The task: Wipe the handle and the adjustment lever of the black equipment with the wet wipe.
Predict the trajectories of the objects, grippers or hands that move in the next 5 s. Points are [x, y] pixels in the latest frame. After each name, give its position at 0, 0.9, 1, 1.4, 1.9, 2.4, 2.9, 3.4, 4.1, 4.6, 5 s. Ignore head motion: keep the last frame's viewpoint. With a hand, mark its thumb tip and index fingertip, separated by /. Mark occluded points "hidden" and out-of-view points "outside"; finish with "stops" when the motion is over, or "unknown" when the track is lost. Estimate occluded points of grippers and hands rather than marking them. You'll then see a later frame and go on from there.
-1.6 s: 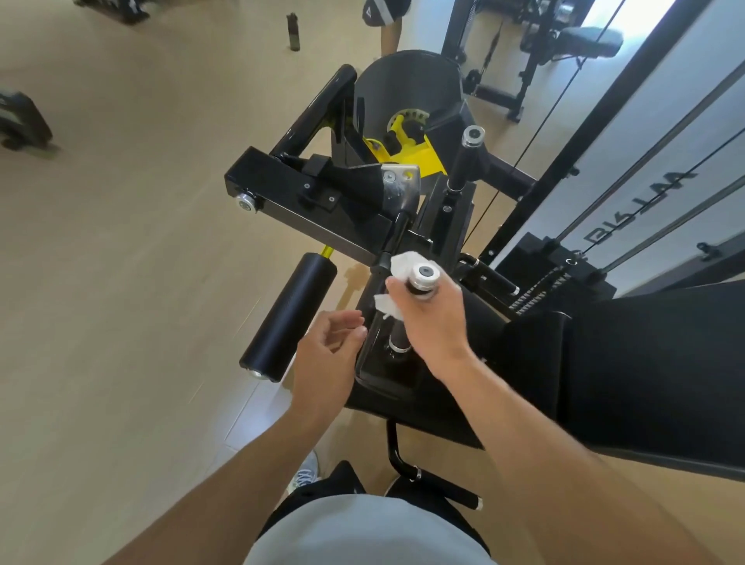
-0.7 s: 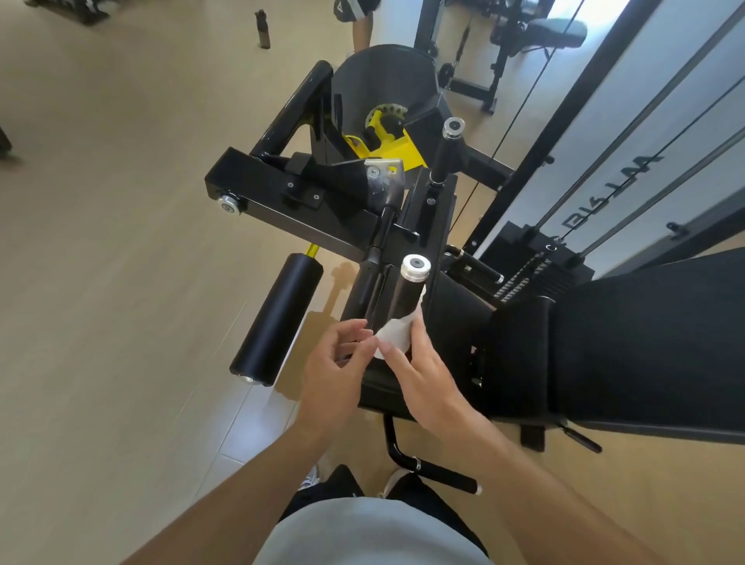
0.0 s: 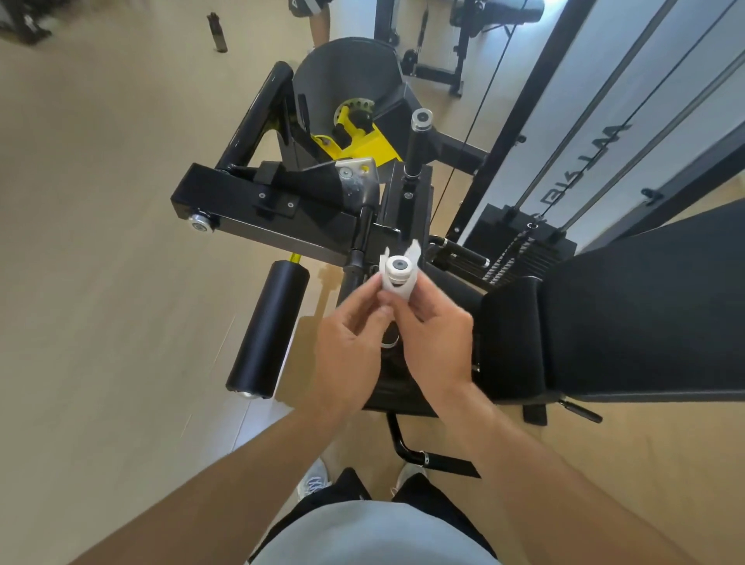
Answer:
white wet wipe: [399, 284] [517, 272] [524, 272] [517, 262] [506, 276] [495, 207] [424, 139] [408, 168] [437, 143] [430, 131] [415, 131]
left hand: [384, 304]/[383, 272] [514, 280]/[488, 253] [505, 269]/[498, 260] [494, 270]/[471, 244] [483, 270]/[480, 270] [477, 222]/[455, 225] [440, 141]/[421, 117] [428, 111]/[420, 103] [435, 116]/[421, 107] [430, 120]/[421, 107] [434, 116]/[418, 107]
right hand: [388, 298]/[392, 269] [516, 272]/[508, 249] [524, 262]/[516, 247] [541, 245]/[526, 245] [522, 264]/[509, 262] [506, 178]/[502, 182] [426, 143]/[423, 130] [412, 166]/[403, 154] [439, 136]/[437, 130] [438, 130]/[436, 116] [418, 143]/[407, 127]

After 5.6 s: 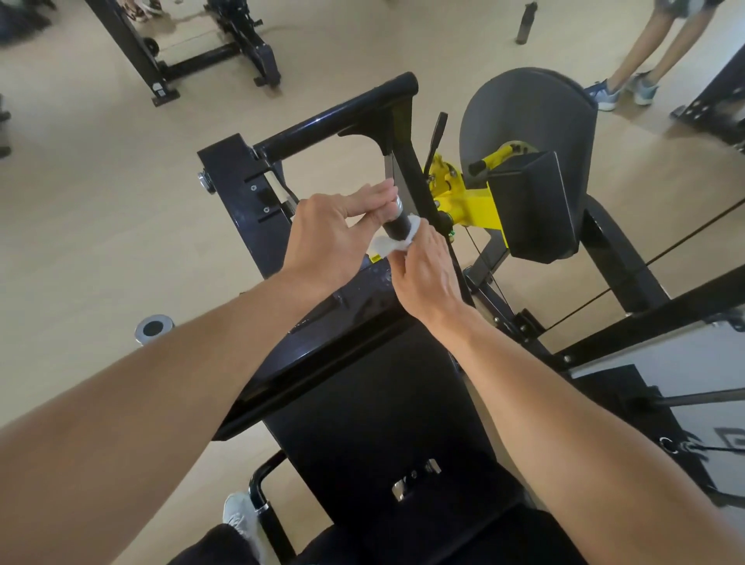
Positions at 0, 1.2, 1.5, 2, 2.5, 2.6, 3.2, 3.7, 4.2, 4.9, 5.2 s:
white wet wipe: [393, 242] [482, 207] [408, 228] [395, 211] [395, 205] [410, 238] [548, 370] [499, 359] [498, 363] [498, 361] [521, 398]
left hand: [395, 208]/[392, 187] [395, 209]/[396, 189] [393, 208]/[396, 188] [387, 209]/[395, 187] [390, 208]/[395, 186] [396, 209]/[395, 187] [486, 377]/[502, 347] [439, 404]/[469, 356] [437, 400]/[470, 347] [440, 403]/[464, 359] [441, 403]/[463, 358]
right hand: [388, 246]/[402, 222] [464, 194]/[468, 199] [429, 210]/[405, 201] [377, 223]/[398, 176] [373, 219]/[402, 163] [400, 252]/[423, 199] [548, 379]/[557, 375] [502, 364]/[501, 356] [494, 365]/[503, 363] [486, 362]/[498, 368] [509, 399]/[521, 401]

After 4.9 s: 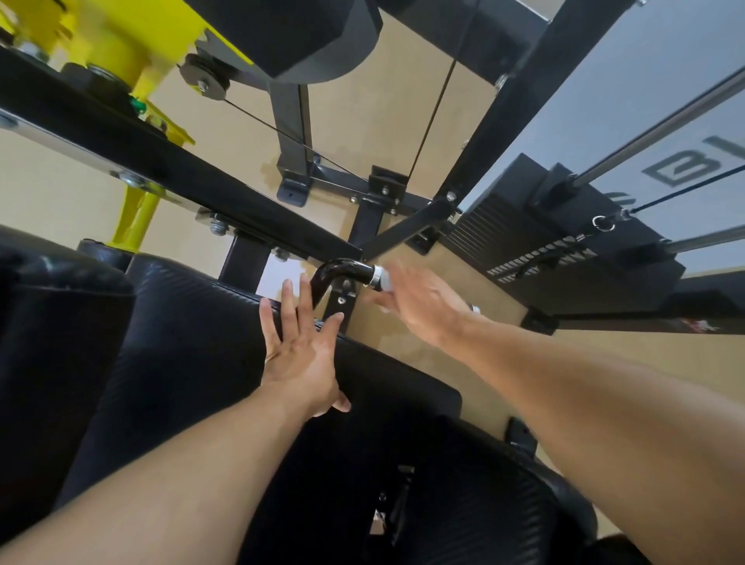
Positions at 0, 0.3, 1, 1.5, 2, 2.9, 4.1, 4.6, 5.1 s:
white wet wipe: [383, 280] [442, 302] [394, 293] [416, 301] [415, 301] [383, 380] outside outside outside
left hand: [349, 401]/[339, 309] [349, 399]/[336, 307] [349, 400]/[334, 310] [348, 398]/[334, 308] [350, 399]/[335, 310] [375, 503]/[329, 431] outside outside outside
right hand: [368, 296]/[390, 287] [429, 318]/[443, 305] [403, 292]/[400, 265] [414, 308]/[423, 256] [414, 309]/[414, 249] [351, 389]/[374, 379] outside outside outside

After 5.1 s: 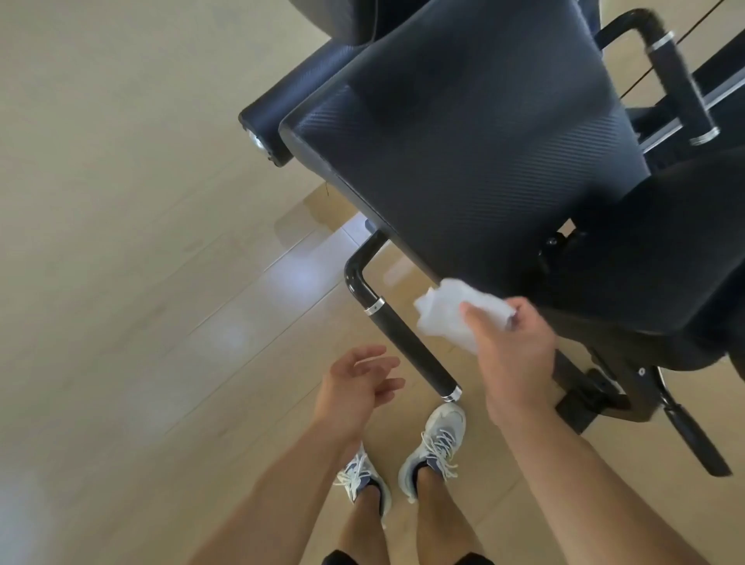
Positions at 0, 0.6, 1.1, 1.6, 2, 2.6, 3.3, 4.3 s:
white wet wipe: [456, 311] [394, 331] [430, 372] [394, 331] [393, 324] [431, 384] [399, 350] [385, 334]
left hand: [386, 364]/[389, 351] [355, 395]/[361, 384] [367, 414]/[374, 403] [369, 415]/[376, 404] [377, 403]/[383, 396] [377, 395]/[383, 391] [378, 410]/[380, 400] [385, 427]/[390, 421]
right hand: [467, 304]/[479, 316] [382, 333]/[401, 329] [416, 372]/[431, 369] [386, 336]/[402, 322] [397, 316]/[404, 325] [419, 375]/[439, 381] [392, 342]/[417, 308] [378, 327]/[401, 283]

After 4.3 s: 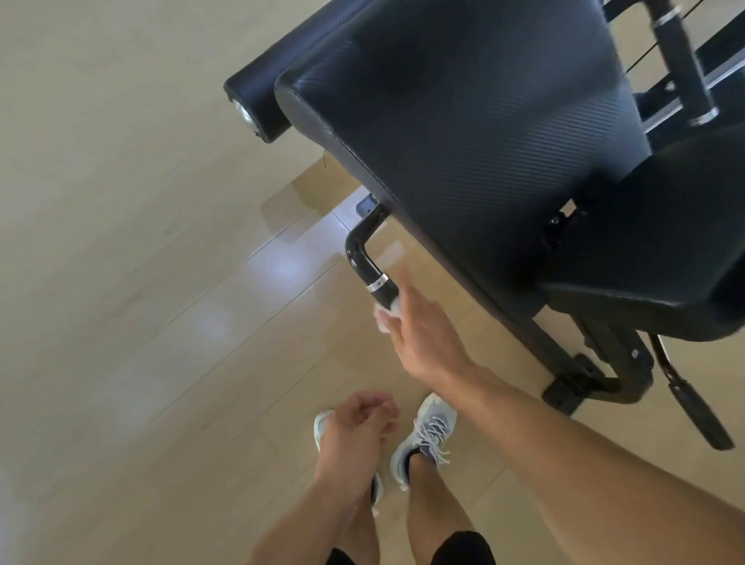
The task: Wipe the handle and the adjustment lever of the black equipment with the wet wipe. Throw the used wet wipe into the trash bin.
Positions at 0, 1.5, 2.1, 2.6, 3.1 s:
white wet wipe: [388, 313] outside hidden hidden outside
left hand: [388, 410]/[393, 404] outside unknown
right hand: [381, 305]/[404, 260] outside unknown

